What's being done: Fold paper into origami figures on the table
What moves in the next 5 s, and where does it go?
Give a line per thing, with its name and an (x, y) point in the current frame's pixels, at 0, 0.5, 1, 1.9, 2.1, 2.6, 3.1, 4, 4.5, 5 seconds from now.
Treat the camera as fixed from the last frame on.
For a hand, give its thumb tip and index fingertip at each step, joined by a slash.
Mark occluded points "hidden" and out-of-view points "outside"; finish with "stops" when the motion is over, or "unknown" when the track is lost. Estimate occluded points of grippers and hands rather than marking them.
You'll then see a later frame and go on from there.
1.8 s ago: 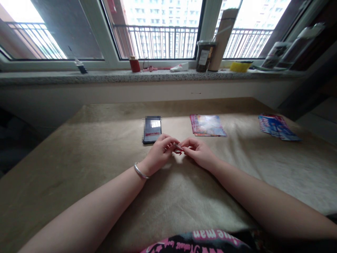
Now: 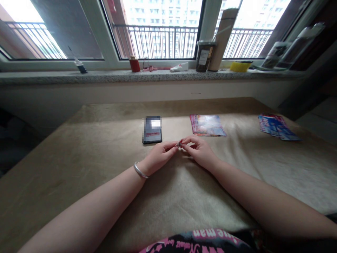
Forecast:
left hand: (180, 148)/(185, 146) (175, 143)/(178, 148) (171, 138)/(173, 142) (178, 146)/(176, 148) (178, 145)/(176, 147) (178, 145)/(177, 145) (180, 146)/(177, 150) (178, 145)/(177, 150) (177, 144)/(175, 149) (175, 143)/(173, 147)
right hand: (182, 145)/(182, 147) (183, 144)/(183, 146) (186, 141)/(189, 143) (181, 147)/(182, 145) (178, 151)/(180, 147) (181, 145)/(180, 146) (179, 146)/(182, 149) (179, 146)/(181, 150) (181, 144)/(185, 148) (182, 143)/(184, 147)

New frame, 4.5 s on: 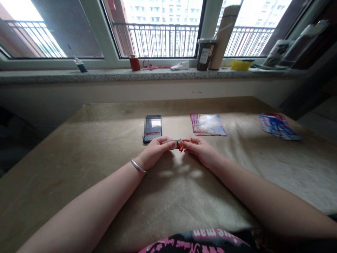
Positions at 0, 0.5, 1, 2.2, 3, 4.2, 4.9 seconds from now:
red and white origami crane: (180, 145) (180, 144) (181, 143) (181, 140) (182, 136) (183, 134) (177, 122)
left hand: (177, 143)/(175, 148) (176, 142)/(174, 146) (175, 141)/(173, 144) (172, 137)/(175, 142) (171, 136)/(172, 142) (180, 147)/(182, 149) (175, 154)/(181, 154)
right hand: (182, 143)/(185, 147) (183, 142)/(185, 146) (184, 141)/(186, 144) (185, 136)/(183, 139) (193, 129)/(193, 136) (186, 136)/(190, 137) (180, 124)/(184, 123)

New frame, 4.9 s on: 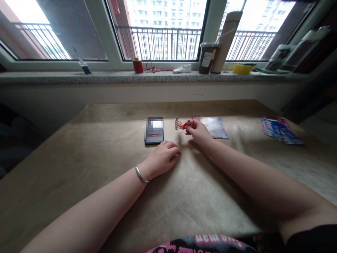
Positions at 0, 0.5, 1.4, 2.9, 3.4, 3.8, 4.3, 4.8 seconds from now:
red and white origami crane: (180, 125) (172, 119) stops
printed square paper sheet: (213, 127) (213, 127) (213, 127) (211, 125) (210, 125) (199, 132) (188, 139) (185, 149)
right hand: (183, 126)/(187, 126) (175, 120)/(175, 120) (182, 134)/(181, 134) (206, 133)/(206, 136) (203, 136)/(202, 137) (199, 143)/(200, 144) (195, 154)/(191, 158) (198, 164)/(197, 166)

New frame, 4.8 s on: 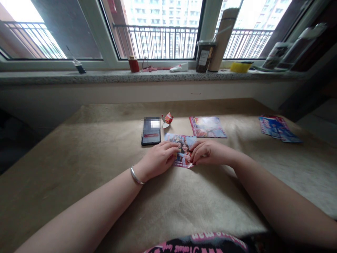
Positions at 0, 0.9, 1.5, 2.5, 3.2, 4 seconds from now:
printed square paper sheet: (181, 150) (182, 155) (182, 155) (180, 155) stops
left hand: (175, 156)/(180, 154) (177, 160)/(185, 158) (181, 162)/(187, 160) (173, 156)/(175, 150) (176, 160)/(175, 162) (176, 158)/(174, 159)
right hand: (195, 164)/(193, 167) (188, 154)/(186, 155) (188, 152)/(186, 153) (191, 158)/(186, 159) (190, 156)/(183, 156) (185, 155)/(177, 151)

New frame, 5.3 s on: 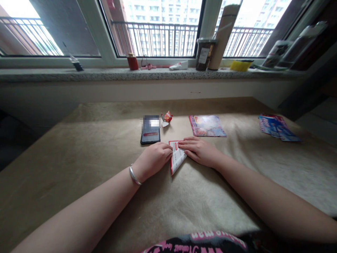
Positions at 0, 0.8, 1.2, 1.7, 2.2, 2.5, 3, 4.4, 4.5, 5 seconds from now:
left hand: (174, 155)/(173, 155) (174, 155)/(174, 154) (175, 156)/(176, 150) (177, 158)/(176, 149) (178, 158)/(178, 148) (178, 158)/(178, 148) (180, 159)/(179, 148) (183, 164)/(184, 151) stops
right hand: (185, 151)/(176, 148) (185, 151)/(176, 147) (185, 151)/(175, 147) (184, 153)/(179, 153) (183, 155)/(181, 155) (186, 156)/(184, 159) (189, 157)/(186, 160) (192, 160)/(186, 163) (192, 160)/(187, 163) (191, 159)/(190, 162)

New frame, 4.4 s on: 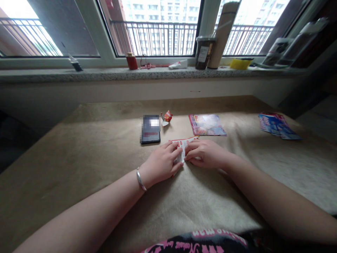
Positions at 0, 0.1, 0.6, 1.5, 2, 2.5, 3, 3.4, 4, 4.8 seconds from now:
printed square paper sheet: (182, 151) (182, 151) (182, 151) (183, 150) (183, 150) (184, 150) (183, 150) (183, 150) (182, 150) (182, 144)
left hand: (183, 164)/(184, 151) (182, 164)/(184, 150) (182, 164)/(185, 150) (182, 164)/(184, 151) (182, 164)/(183, 151) (182, 165)/(183, 151) (182, 164)/(183, 151) (183, 164)/(183, 150) (180, 170)/(186, 160) (177, 155)/(182, 155)
right hand: (192, 159)/(186, 162) (192, 159)/(187, 163) (191, 158)/(190, 162) (197, 149)/(195, 152) (201, 144)/(197, 146) (202, 141)/(200, 143) (204, 138)/(202, 139) (200, 140)/(196, 139) (192, 151)/(190, 152) (190, 153)/(185, 156)

